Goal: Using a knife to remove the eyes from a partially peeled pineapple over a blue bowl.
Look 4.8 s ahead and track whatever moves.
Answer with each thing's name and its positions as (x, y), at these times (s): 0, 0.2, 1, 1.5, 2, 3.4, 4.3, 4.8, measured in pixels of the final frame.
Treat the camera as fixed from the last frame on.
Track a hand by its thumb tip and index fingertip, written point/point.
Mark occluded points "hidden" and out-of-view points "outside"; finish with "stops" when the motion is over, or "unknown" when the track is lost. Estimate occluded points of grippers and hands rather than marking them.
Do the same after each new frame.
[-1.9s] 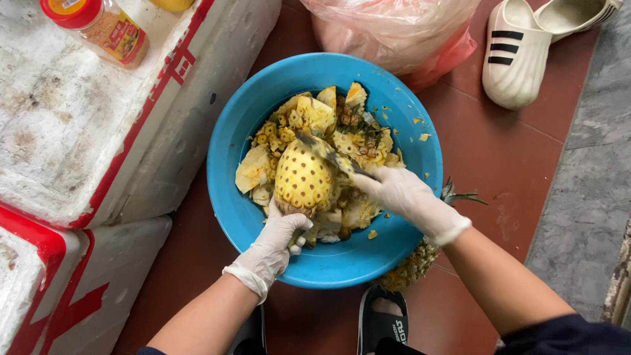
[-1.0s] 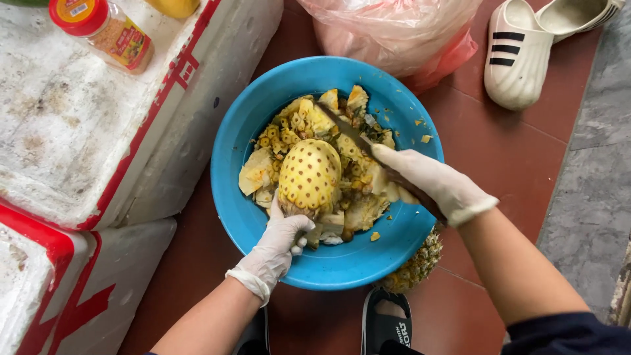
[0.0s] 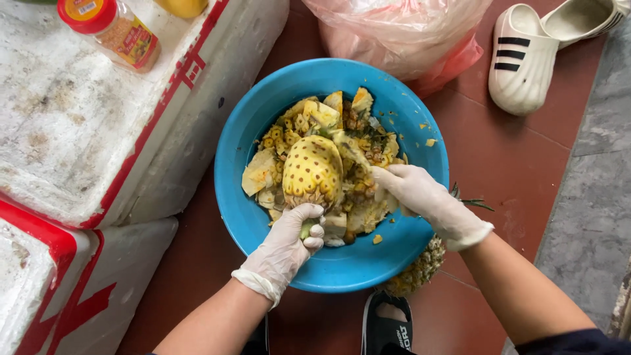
large dark-bladed knife: (359, 158) (357, 197) (336, 163) (339, 156) (345, 153) (353, 193) (338, 150) (349, 161)
left hand: (324, 212)/(313, 208) (323, 209)/(311, 207) (325, 201)/(317, 201) (324, 209)/(313, 209) (316, 221)/(307, 210) (319, 217)/(303, 200) (318, 224)/(298, 197) (318, 224)/(299, 197)
right hand: (369, 170)/(381, 196) (377, 221)/(399, 226) (348, 180)/(377, 190) (343, 169)/(371, 192) (354, 166)/(375, 201) (370, 213)/(402, 219) (349, 159)/(374, 172) (357, 172)/(387, 194)

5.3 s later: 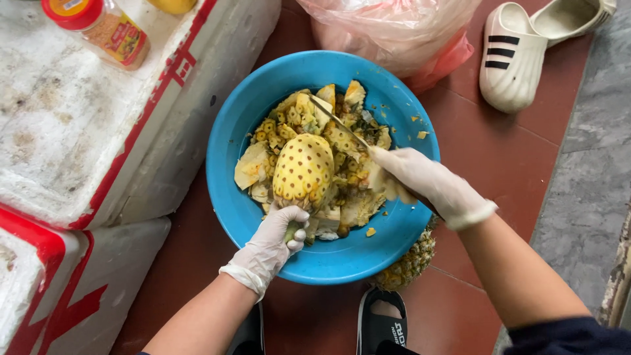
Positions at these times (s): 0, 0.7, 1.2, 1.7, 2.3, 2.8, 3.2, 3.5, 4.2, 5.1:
large dark-bladed knife: (356, 137) (325, 177) (344, 190) (325, 168) (329, 164) (320, 143) (332, 157) (336, 146) (340, 155) (342, 145)
left hand: (309, 218)/(295, 199) (312, 198)/(307, 197) (306, 201)/(305, 204) (314, 205)/(313, 208) (311, 210)/(312, 215) (308, 214)/(308, 216) stops
right hand: (367, 151)/(374, 186) (335, 196)/(371, 199) (362, 207)/(390, 215) (339, 185)/(371, 193) (340, 181)/(368, 192) (328, 154)/(347, 171) (349, 172)/(371, 203) (349, 152)/(358, 190) (347, 169)/(381, 189) (358, 163)/(379, 186)

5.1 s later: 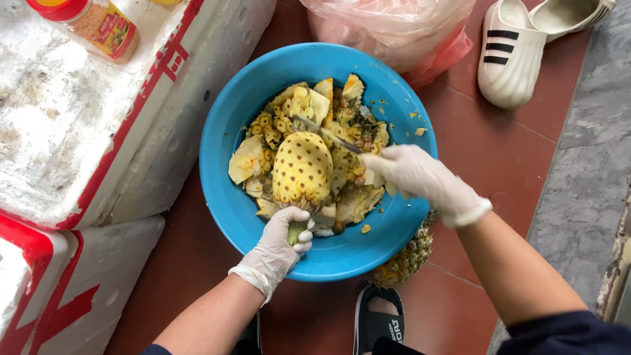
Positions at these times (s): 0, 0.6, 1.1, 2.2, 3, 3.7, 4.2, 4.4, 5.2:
large dark-bladed knife: (341, 142) (332, 141) (352, 202) (352, 198) (343, 191) (338, 200) (338, 147) (343, 191) (314, 157)
left hand: (308, 214)/(308, 216) (309, 214)/(308, 214) (316, 210)/(299, 195) (316, 208)/(293, 202) (318, 214)/(295, 203) (309, 210)/(299, 204) stops
right hand: (357, 161)/(378, 184) (350, 151)/(363, 179) (376, 229)/(398, 220) (375, 220)/(402, 221) (365, 210)/(385, 214) (362, 221)/(386, 224) (350, 162)/(374, 183) (362, 212)/(385, 214) (332, 185)/(355, 177)

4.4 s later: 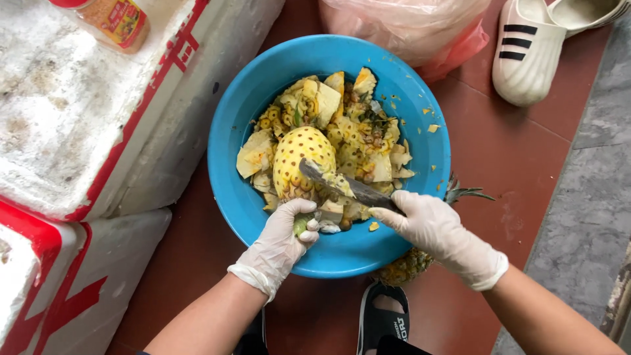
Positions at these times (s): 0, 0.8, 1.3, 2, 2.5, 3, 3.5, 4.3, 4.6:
large dark-bladed knife: (353, 189) (324, 154) (351, 162) (364, 141) (352, 194) (349, 199) (351, 198) (366, 174) (355, 192)
left hand: (318, 208)/(306, 205) (314, 207)/(310, 205) (315, 214)/(309, 210) (321, 210)/(300, 189) (328, 210)/(280, 185) (323, 206)/(281, 183) (326, 205)/(283, 184) (320, 209)/(299, 186) (323, 207)/(302, 189)
right hand: (372, 211)/(395, 213) (342, 183)/(365, 175) (362, 174)/(388, 201) (384, 167)/(389, 190) (368, 212)/(399, 211) (368, 224)/(398, 213) (371, 218)/(402, 220) (387, 196)/(401, 209) (374, 211)/(404, 215)

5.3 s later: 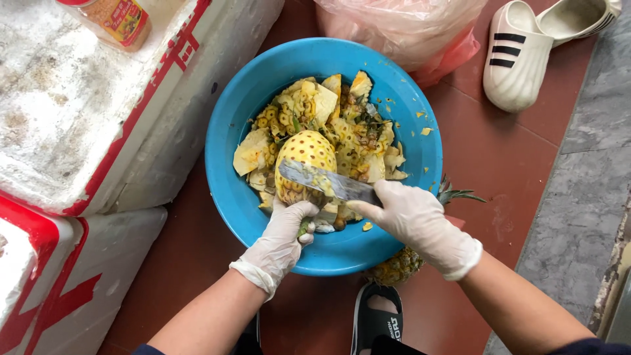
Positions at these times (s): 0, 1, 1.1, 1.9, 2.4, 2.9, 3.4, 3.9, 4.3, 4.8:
large dark-bladed knife: (336, 185) (342, 175) (330, 163) (345, 192) (342, 152) (324, 164) (325, 158) (337, 137) (339, 157) (339, 149)
left hand: (318, 211)/(295, 189) (316, 214)/(296, 194) (315, 215)/(296, 195) (312, 205)/(298, 195) (315, 209)/(301, 202) (318, 206)/(303, 202) stops
right hand: (351, 205)/(384, 206) (354, 192)/(383, 202) (345, 183)/(375, 191) (364, 206)/(388, 217) (360, 198)/(370, 191) (338, 183)/(371, 193) (339, 174)/(368, 186) (352, 153)/(360, 192) (345, 165)/(376, 191) (357, 158)/(385, 188)

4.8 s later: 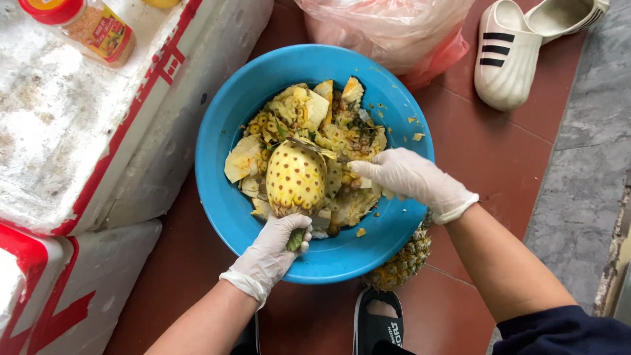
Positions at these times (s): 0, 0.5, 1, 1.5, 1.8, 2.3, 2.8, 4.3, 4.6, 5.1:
peeled yellow pineapple: (296, 177) (296, 176) (297, 176) (295, 175) (295, 175) (291, 175) (331, 183) (335, 178) (335, 182) (326, 182)
large dark-bladed knife: (330, 154) (314, 142) (368, 150) (417, 196) (459, 218) (492, 212) hidden (362, 195) (352, 162) (375, 206)
left hand: (312, 223)/(298, 211) (311, 223)/(298, 212) (317, 214)/(307, 211) (314, 221)/(305, 213) (308, 219)/(308, 215) (303, 219)/(297, 216) (338, 229)/(331, 226) (345, 220)/(338, 221) (350, 225)/(343, 225) (340, 227)/(326, 221)
right hand: (348, 162)/(378, 191) (320, 147)/(352, 181) (379, 146)/(380, 192) (425, 197)/(429, 232) (470, 221)/(460, 254) (493, 245)/(494, 246) (428, 209)/(414, 221) (372, 216)/(407, 222) (353, 179)/(389, 189) (393, 233)/(421, 234)

